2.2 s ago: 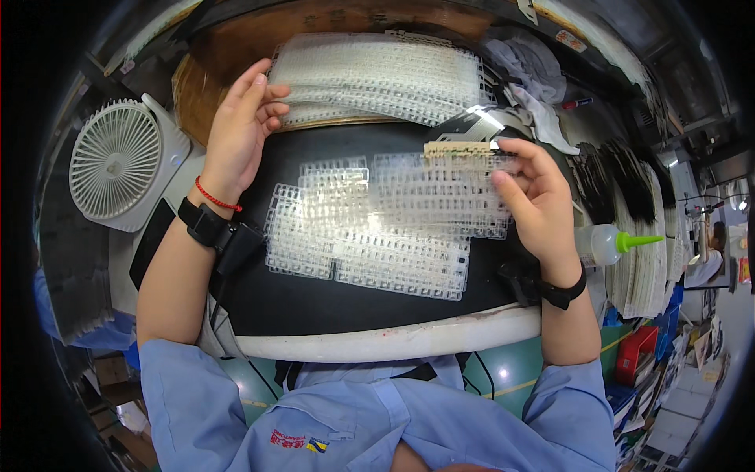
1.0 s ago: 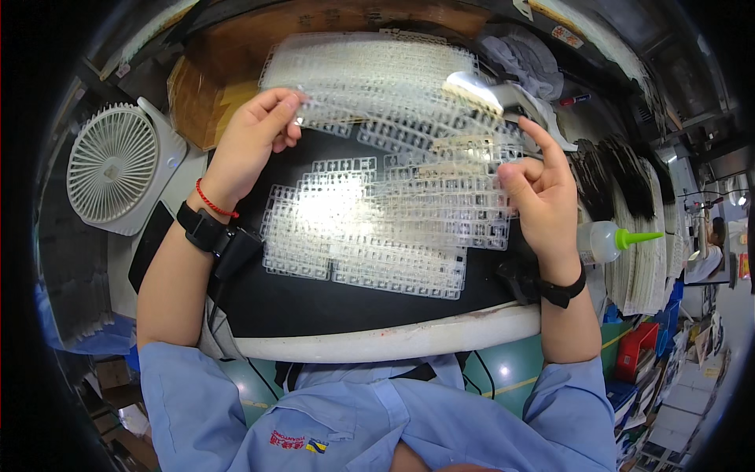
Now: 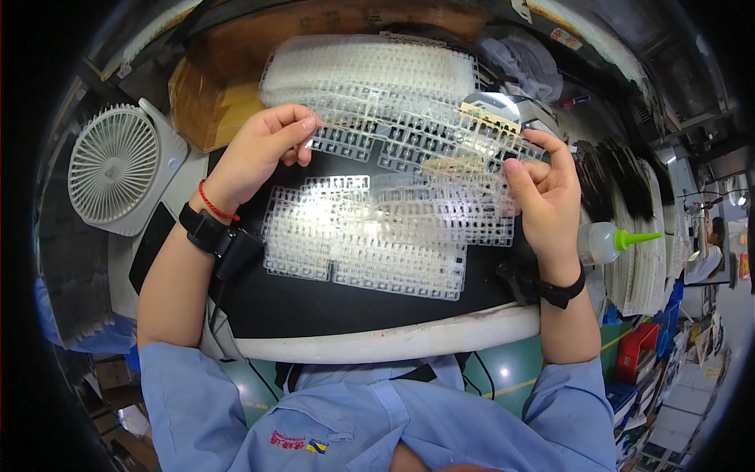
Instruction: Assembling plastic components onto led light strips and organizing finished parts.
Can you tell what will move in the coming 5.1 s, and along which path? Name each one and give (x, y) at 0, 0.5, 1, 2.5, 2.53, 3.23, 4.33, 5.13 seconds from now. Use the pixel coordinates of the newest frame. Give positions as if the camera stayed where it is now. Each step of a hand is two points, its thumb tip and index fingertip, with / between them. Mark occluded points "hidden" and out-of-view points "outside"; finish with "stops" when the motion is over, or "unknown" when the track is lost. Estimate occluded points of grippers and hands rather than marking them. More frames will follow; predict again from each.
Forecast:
thin bunch of clear perforated sheets: (415, 210) (407, 203) (419, 208) (408, 192) (407, 187) (412, 154) hidden hidden
left hand: (312, 119)/(319, 130) (264, 82)/(277, 77) (307, 112)/(325, 122) (263, 78)/(284, 76) (263, 77)/(286, 76) (307, 113)/(319, 124) (359, 268)/(364, 188) (348, 273)/(354, 212)
right hand: (510, 164)/(523, 136) (486, 189)/(493, 146) (515, 163)/(525, 135) (497, 181)/(495, 156) (500, 179)/(499, 155) (514, 166)/(517, 138) (527, 156)/(525, 131) (527, 157)/(524, 134)

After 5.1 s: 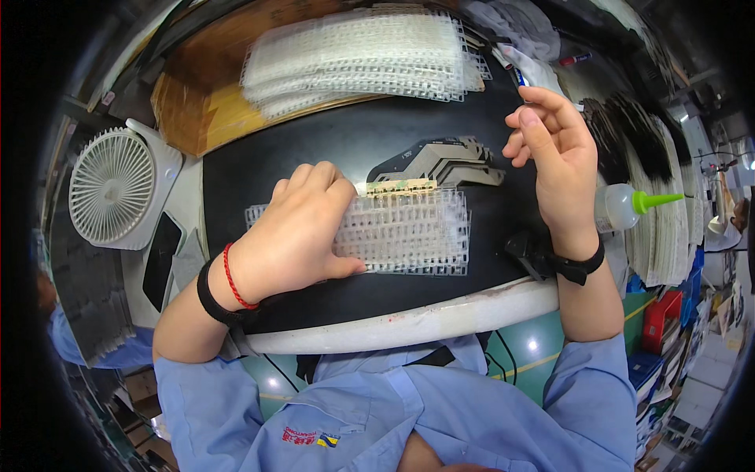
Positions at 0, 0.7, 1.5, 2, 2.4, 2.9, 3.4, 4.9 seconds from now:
small stack of clear perforated sheets: (360, 232) (371, 214) (399, 179) (407, 177) (404, 176) stops
clear perforated sheet with tail: hidden hidden (381, 141) (386, 88) (382, 86) hidden hidden hidden
clear perforated sheet with tail: hidden hidden hidden hidden hidden hidden (401, 129) (344, 47)
left hand: (350, 259)/(349, 195) (366, 247)/(362, 183) (306, 131)/(308, 130) (282, 101)/(296, 107) (273, 97)/(283, 102) (236, 81)/(245, 70) (304, 136)/(304, 111) (241, 81)/(255, 80)
right hand: (525, 116)/(520, 93) (459, 185)/(467, 126) (490, 144)/(482, 115) (506, 127)/(504, 100) (503, 132)/(500, 101) (493, 142)/(489, 111) (508, 131)/(504, 106) (494, 140)/(493, 111)

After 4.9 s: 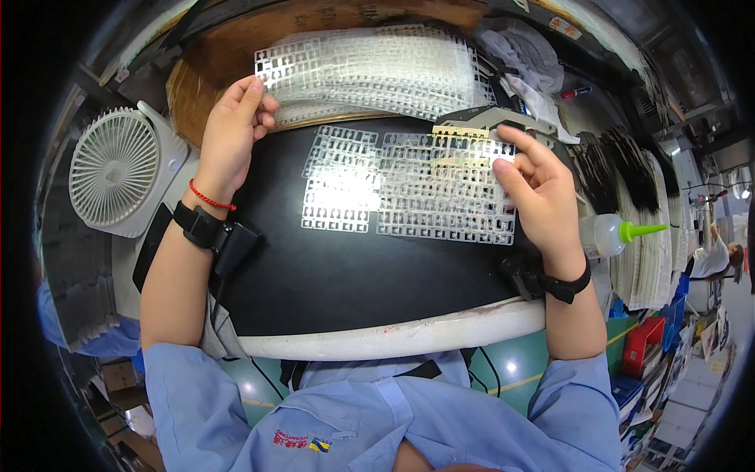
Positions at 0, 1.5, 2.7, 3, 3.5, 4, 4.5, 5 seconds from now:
small stack of clear perforated sheets: (408, 189) (411, 211) stops
clear perforated sheet with tail: hidden hidden (409, 146) (410, 137) (408, 126) (407, 124) hidden hidden
left hand: (260, 81)/(273, 81) (300, 106)/(308, 115) (318, 136)/(326, 130) (313, 125)/(318, 132) (302, 107)/(314, 117) (297, 104)/(309, 112) (258, 80)/(266, 74) (303, 155)/(306, 130)
right hand: (497, 167)/(498, 139) (503, 160)/(509, 129) (516, 153)/(517, 135) (515, 155)/(517, 134) (502, 164)/(511, 131) (500, 167)/(509, 133) (497, 169)/(513, 120) (496, 168)/(507, 123)

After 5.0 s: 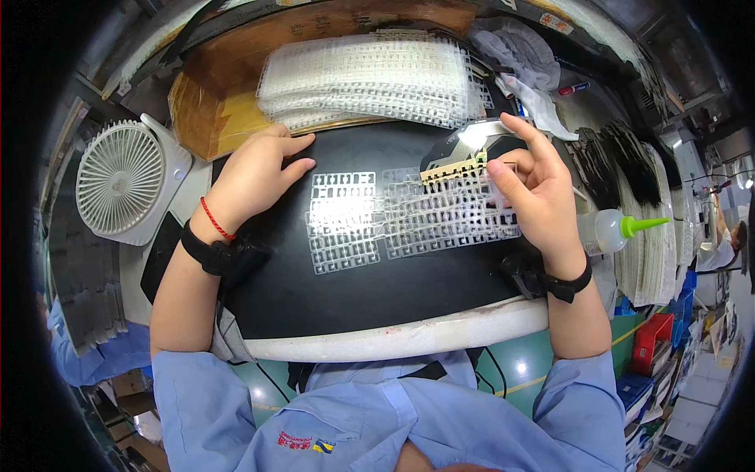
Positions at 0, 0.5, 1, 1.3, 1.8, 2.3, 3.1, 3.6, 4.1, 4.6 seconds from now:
small stack of clear perforated sheets: (410, 216) (410, 215) (409, 216) (407, 214) (408, 200) (406, 200) (405, 199) (407, 180) (411, 185) (409, 166)
clear perforated sheet with tail: hidden hidden hidden hidden hidden hidden hidden (405, 149) (357, 74) hidden
left hand: (303, 162)/(306, 137) (303, 164)/(309, 140) (308, 140)/(301, 141) (314, 187)/(322, 181) (363, 342)/(369, 325) (372, 385)/(382, 386) (358, 379)/(371, 382) (292, 114)/(308, 107) (276, 99)/(294, 102) (267, 93)/(280, 83)
right hand: (492, 168)/(502, 123) (490, 168)/(498, 127) (489, 172)/(493, 131) (489, 175)/(483, 147) (491, 171)/(488, 149) (490, 173)/(487, 147) (491, 173)/(489, 150) (510, 158)/(514, 137) (496, 166)/(501, 126) (508, 168)/(511, 134)

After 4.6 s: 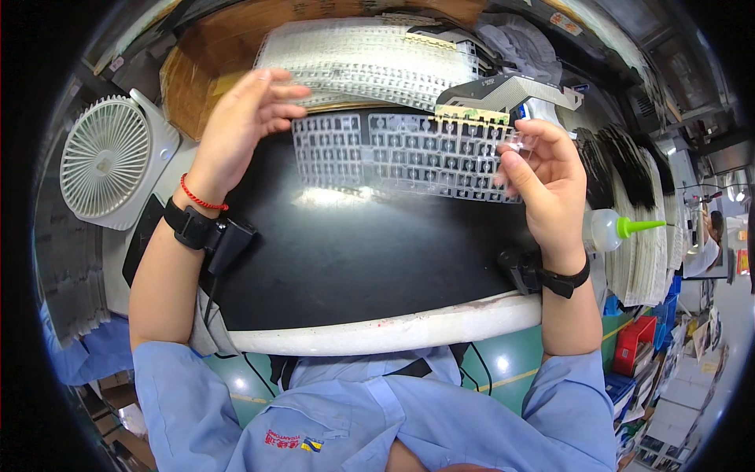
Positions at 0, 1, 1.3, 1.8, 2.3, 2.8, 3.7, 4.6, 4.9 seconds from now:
thick stack of clear sheets with black tails: (368, 64) (368, 64) (368, 64) (368, 64) (368, 64) (354, 59) (362, 56) (351, 135) (347, 144)
left hand: (264, 71)/(277, 62) (395, 203)/(417, 157) (452, 427)/(487, 388) (463, 392)/(489, 350) (246, 62)/(241, 72) (278, 37)/(278, 50) (299, 42)/(304, 22) (263, 142)/(262, 101) (272, 145)/(270, 98)
right hand: (509, 161)/(514, 127) (542, 108)/(544, 91) (547, 103)/(547, 88) (521, 101)/(519, 88) (482, 92)/(484, 90) (415, 70)/(456, 71) (416, 77)/(453, 76) (420, 164)/(434, 125) (418, 168)/(434, 129)

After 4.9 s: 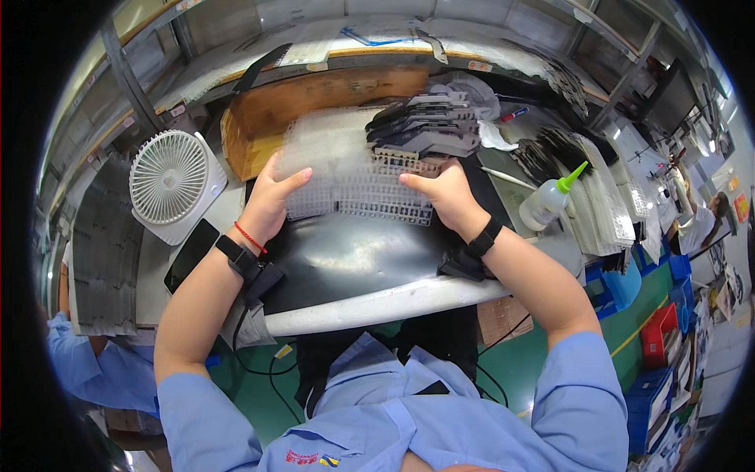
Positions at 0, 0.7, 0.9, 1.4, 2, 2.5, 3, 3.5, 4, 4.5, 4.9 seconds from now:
thick stack of clear sheets with black tails: (356, 171) (353, 177) (353, 185) (358, 190) (368, 206) (366, 228) (369, 221) (373, 250) (371, 275) (487, 315) (453, 330)
left hand: (310, 171)/(301, 148) (288, 154)/(295, 158) (289, 159)/(294, 161) (333, 196)/(318, 154) (374, 211)/(365, 166) (367, 234)/(359, 192) (369, 231)/(368, 177) (374, 270)/(371, 227) (366, 294)/(365, 245) (480, 339)/(475, 246) (490, 266)/(500, 230)
right hand: (403, 179)/(410, 157) (403, 200)/(404, 176) (403, 190)/(406, 165) (410, 185)/(411, 165) (409, 204)/(404, 181) (403, 219)/(418, 182) (408, 240)/(401, 220) (411, 266)/(416, 240) (397, 305)/(408, 263) (495, 297)/(453, 258) (475, 300)/(423, 307)

